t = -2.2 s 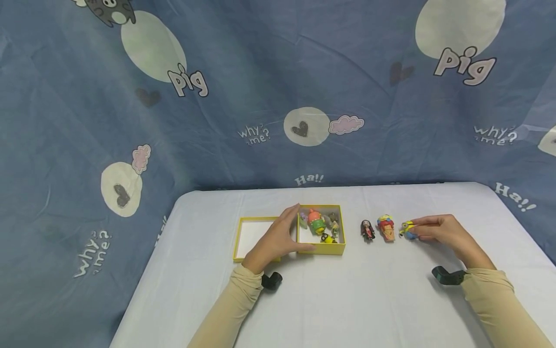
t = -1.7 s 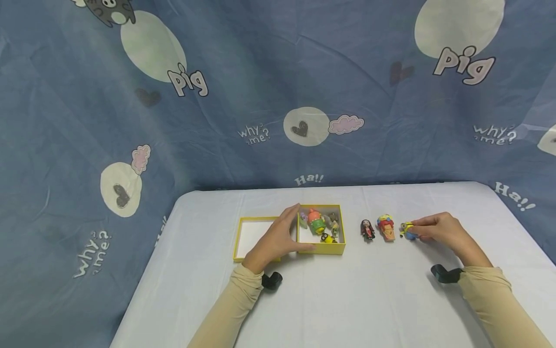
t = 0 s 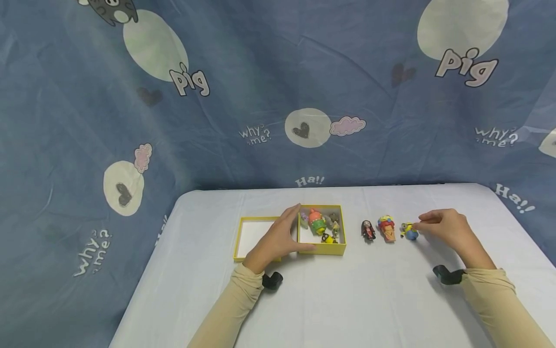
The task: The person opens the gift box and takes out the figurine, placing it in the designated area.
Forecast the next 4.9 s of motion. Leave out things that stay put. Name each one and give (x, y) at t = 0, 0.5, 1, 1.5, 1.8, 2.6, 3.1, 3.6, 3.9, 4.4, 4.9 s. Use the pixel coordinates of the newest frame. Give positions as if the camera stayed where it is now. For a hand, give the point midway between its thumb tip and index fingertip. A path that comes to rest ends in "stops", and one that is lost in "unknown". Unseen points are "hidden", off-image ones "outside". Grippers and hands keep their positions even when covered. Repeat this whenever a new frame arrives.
right hand: (406, 223) (384, 215) (348, 218) (324, 226) (321, 232) (316, 227) (316, 230) (319, 238) stops

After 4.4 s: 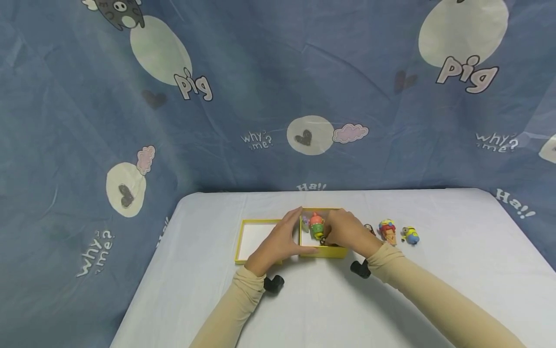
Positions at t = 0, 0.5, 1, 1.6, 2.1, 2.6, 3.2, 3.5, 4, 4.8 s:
yellow and brown minion figurine with goggles: (326, 241) (329, 239) (332, 228) (353, 221) (378, 220) (404, 222) (419, 227) (426, 228) (434, 232) (433, 234)
right hand: (317, 242) (319, 238) (322, 225) (342, 217) (367, 215) (393, 217) (408, 222) (413, 223) (422, 229) (424, 231)

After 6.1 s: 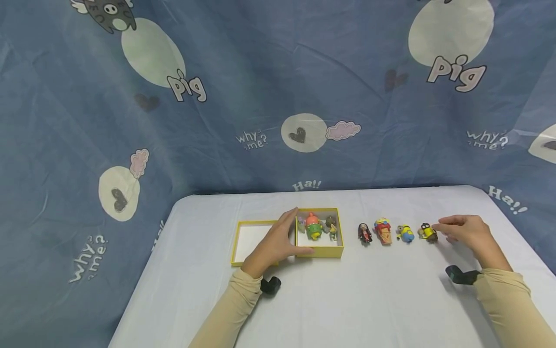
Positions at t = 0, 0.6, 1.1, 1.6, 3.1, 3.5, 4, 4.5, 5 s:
right hand: (427, 223) (401, 209) (363, 207) (333, 212) (309, 230) (307, 231) (307, 230) (307, 231) (301, 231)

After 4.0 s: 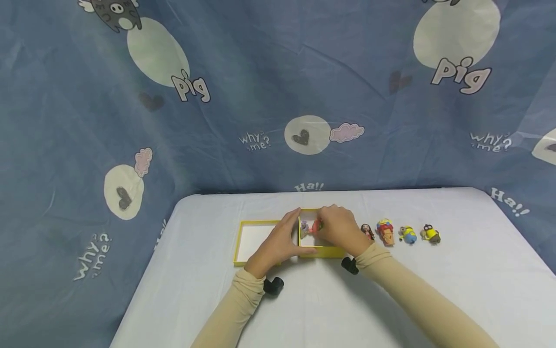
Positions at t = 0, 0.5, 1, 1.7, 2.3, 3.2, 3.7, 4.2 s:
pink, yellow and green figurine: (317, 228) (315, 231) (317, 229) (321, 226) (327, 223) (354, 230) (369, 249) (373, 257)
right hand: (310, 230) (309, 231) (304, 231) (313, 229) (317, 215) (348, 223) (360, 243) (365, 251)

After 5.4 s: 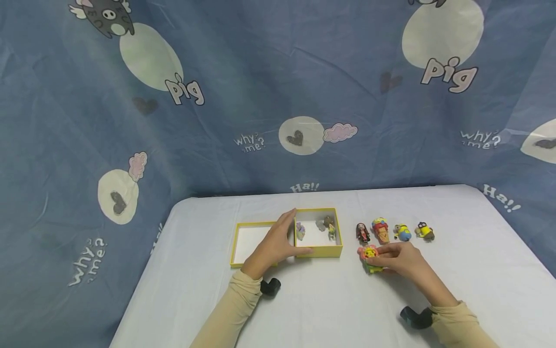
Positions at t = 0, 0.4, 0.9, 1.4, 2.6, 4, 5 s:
right hand: (363, 254) (362, 256) (363, 258) (363, 257) (325, 225) (291, 229) (299, 224)

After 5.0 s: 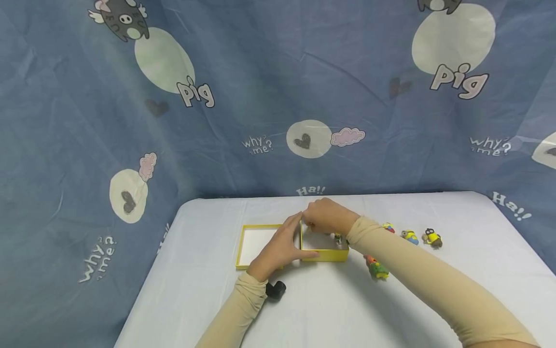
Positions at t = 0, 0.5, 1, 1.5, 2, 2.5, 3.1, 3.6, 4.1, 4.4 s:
right hand: (305, 227) (306, 229) (308, 237) (312, 240) (308, 239) (305, 237) (305, 238) (301, 236) (303, 231) (305, 227)

